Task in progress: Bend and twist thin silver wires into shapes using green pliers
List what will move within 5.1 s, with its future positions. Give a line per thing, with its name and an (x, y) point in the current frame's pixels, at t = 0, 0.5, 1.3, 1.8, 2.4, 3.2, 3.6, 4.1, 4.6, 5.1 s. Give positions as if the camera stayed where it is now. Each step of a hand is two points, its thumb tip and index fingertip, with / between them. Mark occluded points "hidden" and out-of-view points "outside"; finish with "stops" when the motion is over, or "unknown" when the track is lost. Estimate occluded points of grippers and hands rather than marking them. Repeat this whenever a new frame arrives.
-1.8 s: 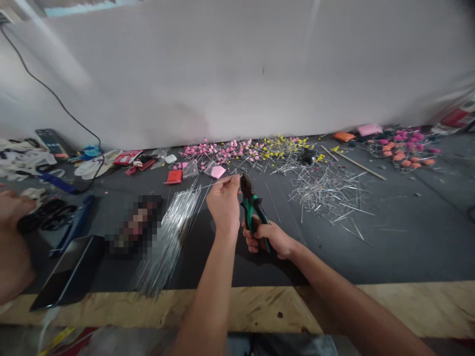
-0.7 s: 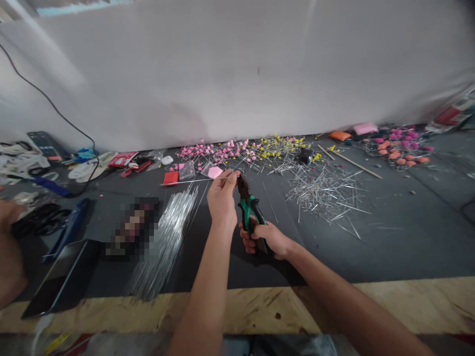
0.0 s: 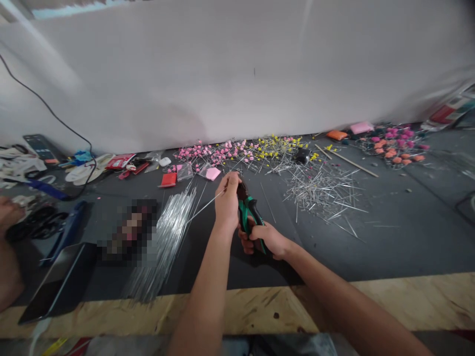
thin silver wire: (213, 200) (213, 192) (213, 194) (211, 191) (211, 196) (206, 207) (209, 216) (214, 198) (212, 196) (207, 203)
left hand: (235, 175)/(240, 181) (239, 170)/(236, 186) (244, 184)/(235, 175) (233, 186)/(236, 177) (228, 187)/(231, 183) (225, 194)/(230, 190) (223, 195)/(228, 194) (229, 194)/(233, 193) (226, 189)/(231, 188) (226, 191)/(227, 184)

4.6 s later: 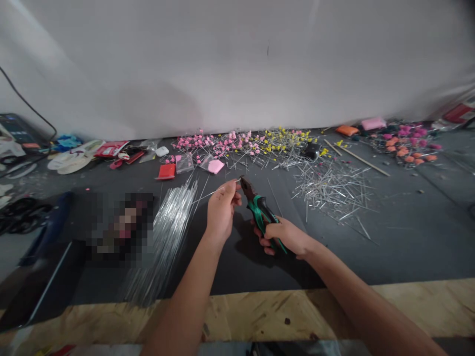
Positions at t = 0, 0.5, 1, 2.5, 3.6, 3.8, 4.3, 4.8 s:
thin silver wire: (217, 191) (212, 199) (212, 195) (213, 202) (215, 198) stops
left hand: (235, 184)/(238, 183) (234, 187)/(234, 179) (232, 187)/(228, 177) (235, 191)/(234, 184) (233, 189)/(230, 183) stops
right hand: (264, 236)/(257, 226) (264, 239)/(255, 229) (264, 239)/(255, 229) (265, 239)/(257, 228) (263, 239)/(261, 227) (263, 245)/(260, 233) (268, 248)/(262, 233) (263, 240)/(254, 227)

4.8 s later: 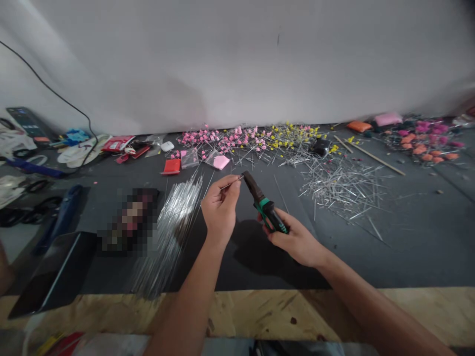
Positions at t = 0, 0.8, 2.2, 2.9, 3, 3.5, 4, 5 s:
thin silver wire: (220, 192) (219, 195) (222, 192) (228, 191) (227, 191) (223, 181) (217, 185) (208, 187)
left hand: (238, 184)/(236, 178) (239, 185)/(237, 178) (238, 182)/(238, 176) (247, 178)/(243, 175) (249, 180)/(246, 178) (247, 179)/(248, 174) (238, 183)/(241, 179) (232, 185)/(231, 184)

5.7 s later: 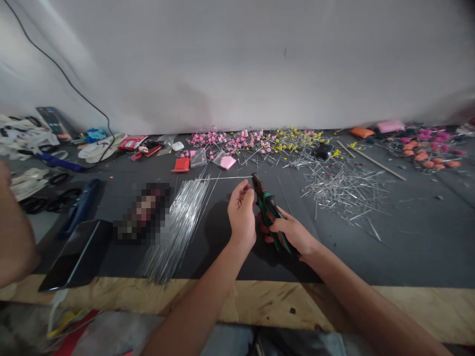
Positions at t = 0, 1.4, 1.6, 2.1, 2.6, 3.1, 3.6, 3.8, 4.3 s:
thin silver wire: (223, 178) (224, 183) (224, 186) (221, 188) (220, 189) (222, 188) (219, 183) stops
left hand: (252, 191)/(246, 183) (248, 183)/(245, 177) (247, 181)/(244, 178) (247, 178)/(245, 181) (244, 178)/(242, 182) (245, 183)/(239, 180) (241, 185)/(244, 180) (238, 184)/(242, 179) (242, 184)/(244, 179)

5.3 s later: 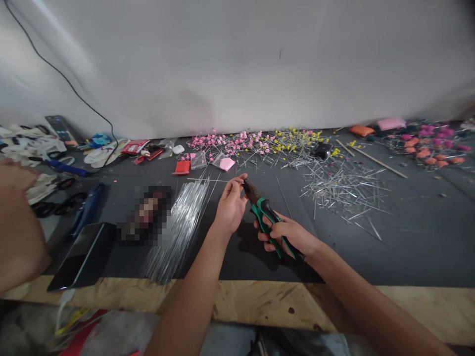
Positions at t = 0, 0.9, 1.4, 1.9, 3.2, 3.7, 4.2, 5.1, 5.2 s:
thin silver wire: (216, 180) (228, 177) (229, 191) (229, 192) (230, 191) stops
left hand: (237, 182)/(243, 184) (245, 184)/(245, 180) (243, 182)/(241, 181) (242, 180)/(239, 178) (240, 177)/(239, 181) (238, 175)/(238, 182) (242, 175)/(238, 180) (249, 175)/(248, 182) (249, 175)/(250, 181)
right hand: (272, 239)/(270, 225) (264, 229)/(265, 222) (261, 233)/(261, 225) (261, 231)/(259, 223) (261, 230)/(256, 221) (261, 229)/(258, 222) (262, 228)/(256, 219) stops

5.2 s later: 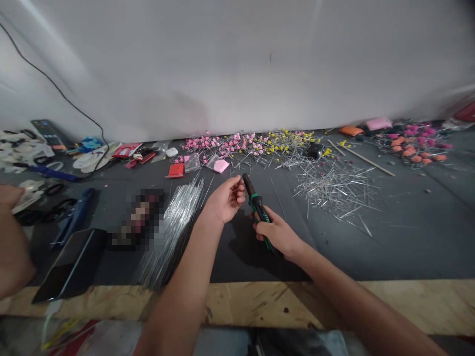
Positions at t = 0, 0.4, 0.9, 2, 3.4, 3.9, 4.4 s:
green and black pliers: (256, 202) (257, 202) (255, 202) (253, 202) (268, 198) stops
thin silver wire: (226, 192) (227, 192) (219, 191) (222, 188) (243, 169) stops
right hand: (257, 227)/(253, 219) (258, 226)/(255, 219) (258, 227)/(253, 219) (256, 229)/(251, 221) (265, 218)/(267, 210) stops

